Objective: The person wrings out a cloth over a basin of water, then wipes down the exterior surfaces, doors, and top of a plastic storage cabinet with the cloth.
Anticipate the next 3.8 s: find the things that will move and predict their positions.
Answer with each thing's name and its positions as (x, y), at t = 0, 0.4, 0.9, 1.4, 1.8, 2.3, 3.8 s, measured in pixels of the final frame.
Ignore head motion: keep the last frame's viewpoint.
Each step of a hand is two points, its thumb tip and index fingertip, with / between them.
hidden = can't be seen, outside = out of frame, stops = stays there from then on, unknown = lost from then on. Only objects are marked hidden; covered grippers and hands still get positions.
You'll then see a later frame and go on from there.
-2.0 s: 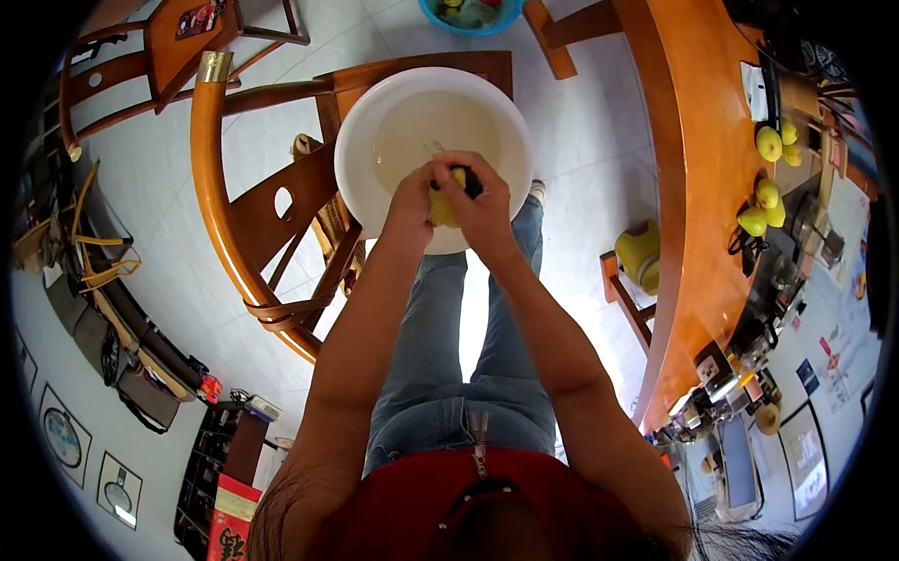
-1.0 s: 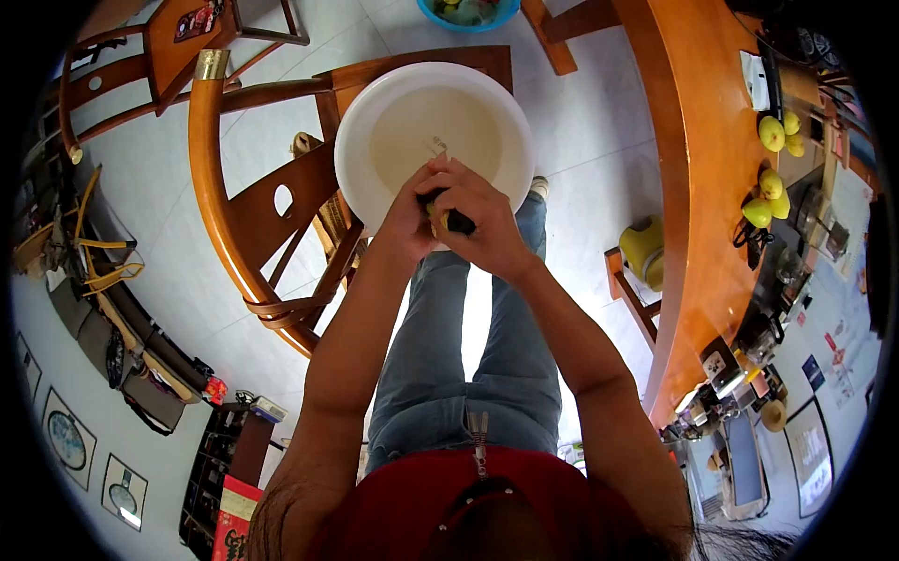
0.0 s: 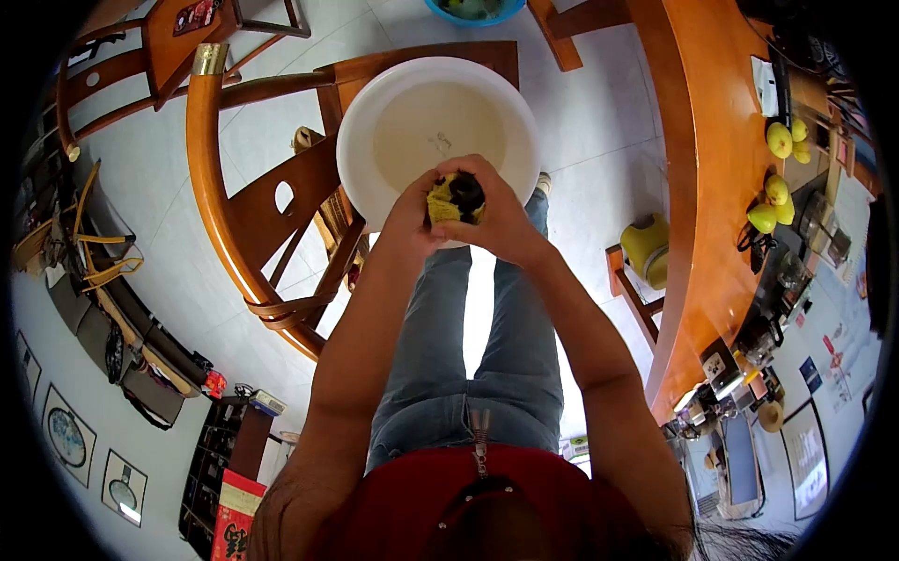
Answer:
gray and yellow cloth: (457, 199) (448, 225) (469, 185) (488, 222) hidden hidden (483, 479)
left hand: (437, 164)/(459, 166) (429, 169)/(448, 166) (447, 163)/(440, 169) (490, 205)/(481, 205) (500, 269)/(484, 268) (460, 288)/(428, 280) (501, 528)/(474, 448)
right hand: (441, 225)/(447, 172) (441, 225)/(428, 211) (488, 154)/(481, 151) (495, 150)/(465, 172) (433, 173)/(421, 205) (411, 183)/(414, 205) (401, 554)/(373, 503)

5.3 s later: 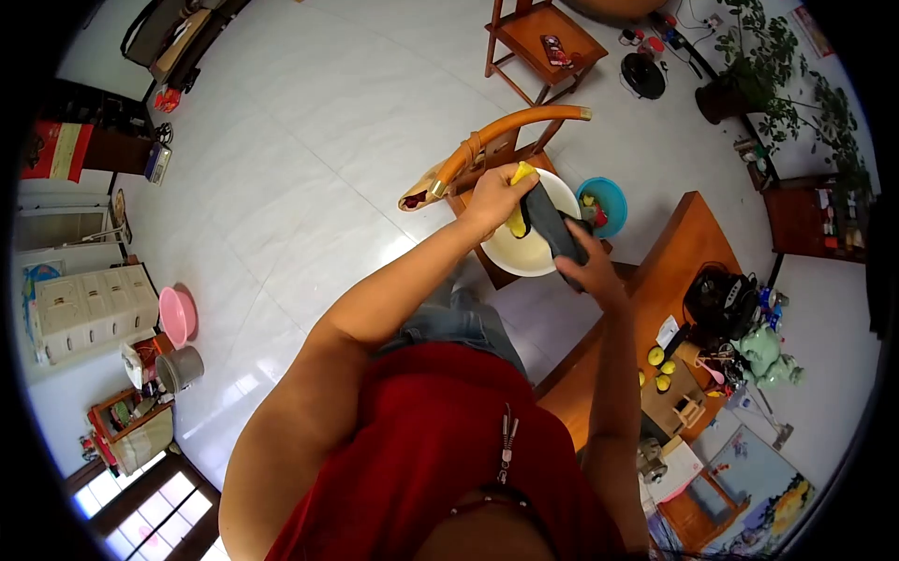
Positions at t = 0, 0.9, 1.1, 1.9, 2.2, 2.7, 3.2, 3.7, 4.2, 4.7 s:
gray and yellow cloth: (552, 227) (477, 189) (454, 168) (234, 261) (165, 285) (133, 291) (101, 288) (84, 293) (65, 266) (48, 288)
left hand: (534, 177)/(535, 186) (487, 122)/(489, 117) (435, 150)/(454, 129) (183, 257)/(199, 241) (140, 280)/(136, 279) (123, 275)/(123, 272) (91, 291)/(85, 294) (80, 294)/(74, 293) (75, 290)/(71, 288) (61, 329)/(59, 331)
right hand: (558, 258)/(567, 227) (516, 187)/(509, 164) (481, 177)/(472, 150) (241, 233)/(235, 242) (167, 259)/(165, 274) (123, 308)/(125, 307) (101, 293)/(105, 305) (83, 286)/(85, 295) (66, 278)/(64, 275) (44, 285)/(46, 289)

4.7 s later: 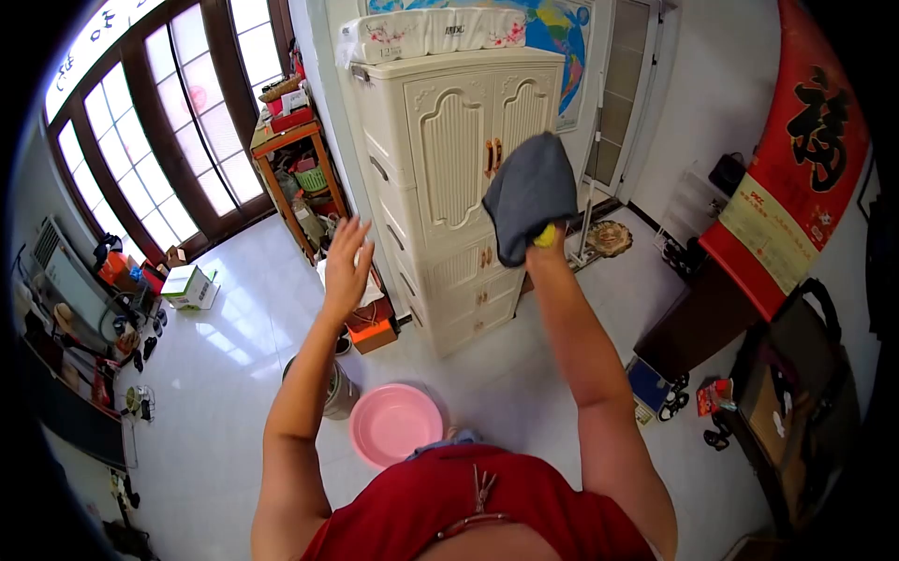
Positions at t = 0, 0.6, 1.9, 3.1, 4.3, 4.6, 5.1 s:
gray and yellow cloth: (532, 195) (450, 101) (457, 112) (483, 70) (497, 115) (509, 183) (513, 122)
left hand: (369, 247)/(367, 224) (405, 65)/(405, 64) (401, 68)/(401, 65) (398, 66)/(400, 66) (390, 65)/(388, 63) stops
right hand: (552, 183)/(534, 167) (420, 125)/(430, 96) (436, 122)/(450, 97) (464, 69)/(469, 55) (501, 85)/(502, 65) (497, 190)/(495, 177) (522, 91)/(530, 73)

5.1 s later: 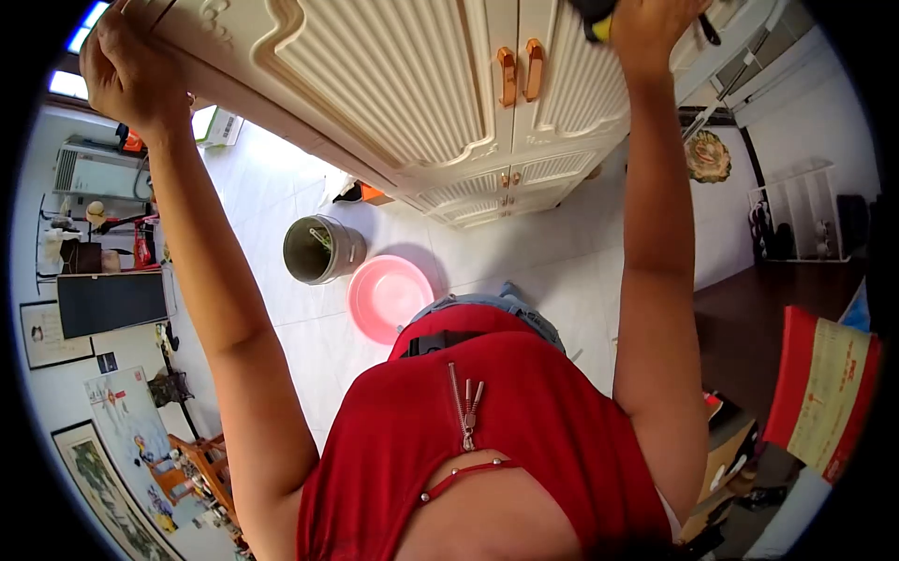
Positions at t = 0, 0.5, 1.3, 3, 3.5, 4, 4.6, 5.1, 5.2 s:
gray and yellow cloth: (596, 17) (605, 94) (636, 103) (591, 84) outside (616, 85) (627, 111) outside outside
left hand: (99, 36)/outside (96, 49)/(119, 14) (112, 18)/outside unknown

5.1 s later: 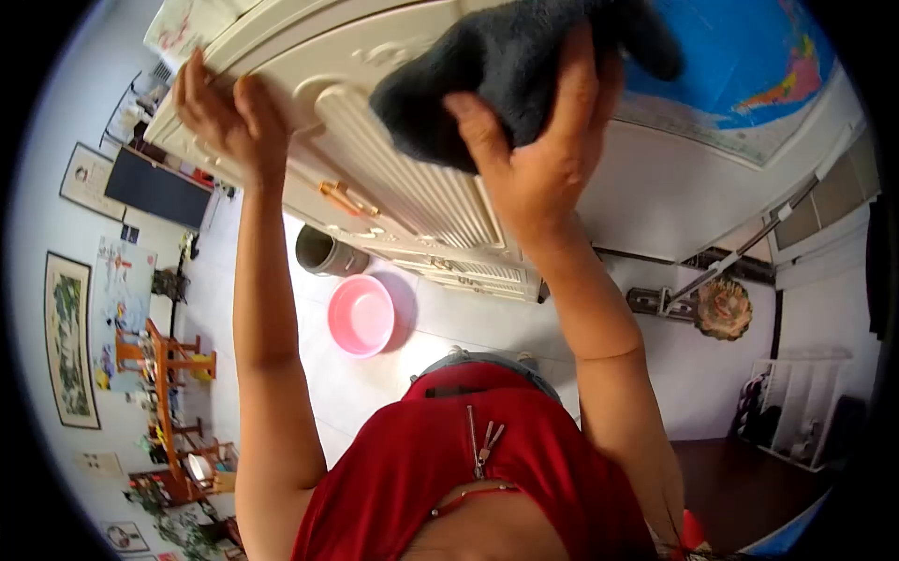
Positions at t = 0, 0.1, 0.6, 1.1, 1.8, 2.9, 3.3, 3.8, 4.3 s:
gray and yellow cloth: (513, 73) (521, 94) (445, 175) (433, 279) (209, 247) (198, 127) (263, 165) (256, 99) (328, 186)
left hand: (246, 71)/(199, 52) (252, 67)/(206, 48) (247, 79)/(201, 45) (311, 259)/(318, 248) (186, 261)/(201, 229) (189, 138)/(209, 111) (264, 176)/(264, 154) (251, 101)/(264, 98) (329, 190)/(336, 173)
right hand: (448, 105)/(564, 25) (454, 117)/(520, 55) (416, 201)/(417, 171) (426, 275)/(434, 257) (200, 247)/(172, 215) (169, 122)/(175, 79) (170, 115)/(183, 71) (170, 111)/(191, 67) (167, 117)/(185, 71)

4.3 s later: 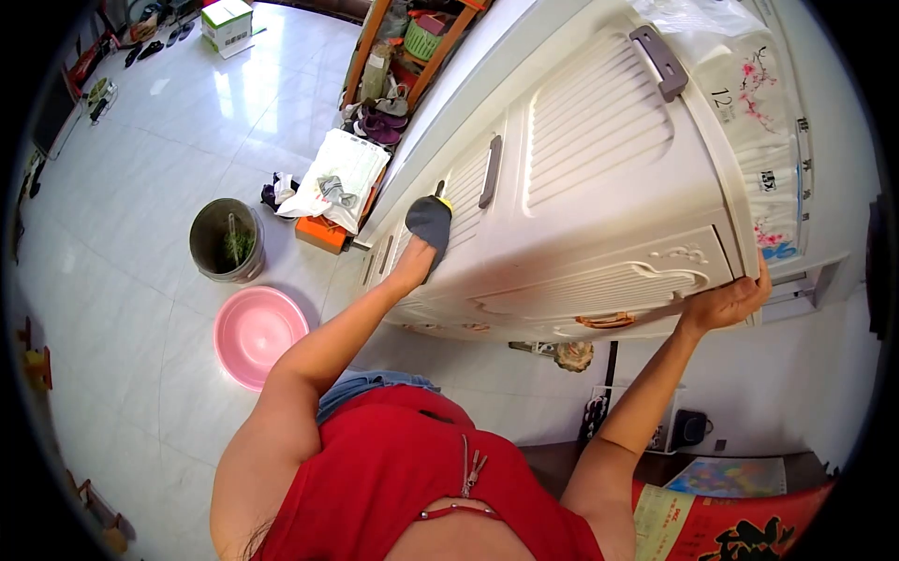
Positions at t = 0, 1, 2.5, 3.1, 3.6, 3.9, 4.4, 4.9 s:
gray and yellow cloth: (428, 229) (563, 76) (395, 279) (381, 291) (412, 195) (381, 265) (410, 282) (494, 407)
left hand: (438, 239)/(444, 217) (585, 81)/(586, 81) (405, 276)/(405, 264) (387, 284)/(392, 287) (418, 205)/(425, 213) (390, 268)/(392, 272) (419, 299)/(417, 278) (489, 424)/(497, 404)
right hand: (753, 282)/(759, 251) (754, 279)/(760, 252) (697, 284)/(745, 273) (587, 292)/(636, 284) (577, 297)/(625, 290) (575, 297)/(621, 290) (545, 313)/(587, 301) (511, 392)/(494, 384)

